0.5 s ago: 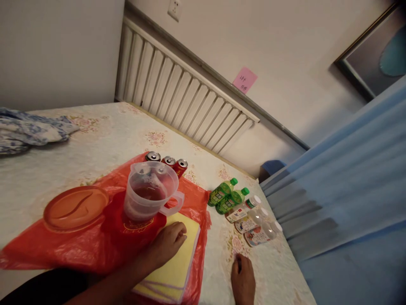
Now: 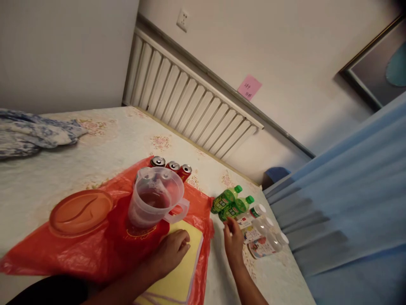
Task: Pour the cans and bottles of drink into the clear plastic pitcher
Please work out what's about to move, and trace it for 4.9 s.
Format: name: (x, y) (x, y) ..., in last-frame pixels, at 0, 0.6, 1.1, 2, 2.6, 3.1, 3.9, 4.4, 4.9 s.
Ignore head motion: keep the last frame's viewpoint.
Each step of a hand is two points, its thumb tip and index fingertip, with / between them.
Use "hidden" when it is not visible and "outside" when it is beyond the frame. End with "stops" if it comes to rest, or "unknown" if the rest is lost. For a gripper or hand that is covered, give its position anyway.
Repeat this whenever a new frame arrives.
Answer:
red drink can: (185, 173) (184, 173) (200, 194) (191, 241) (182, 259) (175, 248) (166, 233) (161, 214) (160, 215)
clear plastic pitcher: (155, 199) (155, 199) (155, 199) (155, 199) (155, 199) (157, 200) (206, 189) (212, 225) (208, 232)
left hand: (185, 245)/(186, 246) (185, 248)/(186, 249) (185, 244)/(188, 229) (188, 259)/(192, 231) (172, 285)/(188, 246) unknown
right hand: (227, 225)/(226, 218) (181, 176)/(187, 164) (202, 196)/(209, 183) (194, 249)/(204, 221) (201, 216)/(196, 210) (182, 204)/(180, 219) (239, 181)/(247, 201) (240, 200)/(243, 211) (228, 207)/(224, 202)

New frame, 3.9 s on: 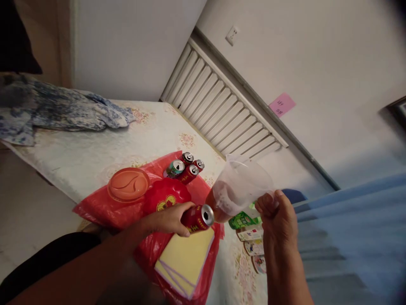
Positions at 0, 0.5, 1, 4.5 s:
red drink can: (197, 218) (192, 201) (192, 202) hidden
clear plastic pitcher: (238, 190) (238, 222) (232, 228) (234, 225)
left hand: (187, 237)/(199, 212) (186, 216)/(190, 197) (186, 216)/(191, 196) unknown
right hand: (275, 190)/(278, 210) (271, 207)/(270, 218) (257, 210)/(251, 206) (249, 202)/(245, 201)

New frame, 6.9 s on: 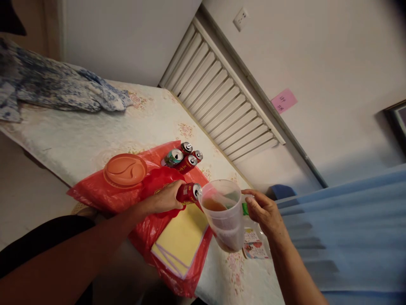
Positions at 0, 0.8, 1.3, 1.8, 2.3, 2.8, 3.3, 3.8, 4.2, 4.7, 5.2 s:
red drink can: hidden (171, 162) (158, 154) (161, 158) (167, 189) (203, 223) (212, 221) (217, 223) (237, 221) (231, 213) (230, 209)
clear plastic pitcher: (221, 205) (206, 182) (187, 176) (187, 179) (193, 178) (187, 177) stops

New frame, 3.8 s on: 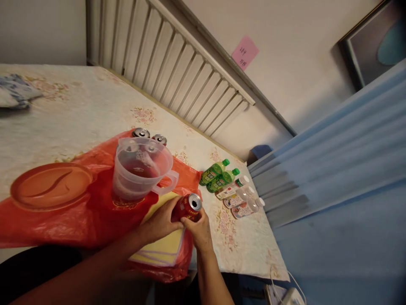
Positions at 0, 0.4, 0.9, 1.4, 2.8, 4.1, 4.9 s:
red drink can: (187, 208) (213, 196) (210, 189) (209, 186) stops
left hand: (182, 221)/(184, 197) (180, 219)/(183, 203) (178, 221)/(184, 206) (178, 220)/(183, 206) (176, 220)/(183, 208) stops
right hand: (181, 218)/(187, 204) (210, 199)/(215, 195) (205, 191)/(211, 187) (202, 194)/(208, 188) unknown

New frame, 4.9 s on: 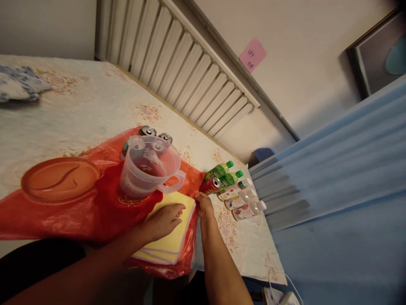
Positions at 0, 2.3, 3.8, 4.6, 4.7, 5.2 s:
left hand: (177, 219)/(185, 209) (177, 219)/(186, 209) (177, 219)/(186, 210) (177, 212)/(185, 207) (181, 206)/(188, 202) (193, 189)/(196, 183)

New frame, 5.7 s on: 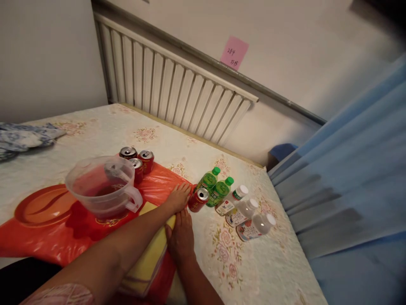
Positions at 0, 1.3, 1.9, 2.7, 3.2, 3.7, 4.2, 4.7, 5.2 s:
left hand: (190, 195)/(193, 188) (191, 189)/(194, 181) (172, 216)/(177, 207) (163, 232)/(168, 219) stops
right hand: (169, 226)/(176, 208) (168, 226)/(177, 208) (172, 225)/(177, 211) (188, 218)/(191, 211) (197, 212)/(203, 206) (197, 211)/(203, 205) (197, 211)/(203, 205) (197, 212)/(203, 206) (198, 224)/(200, 215)

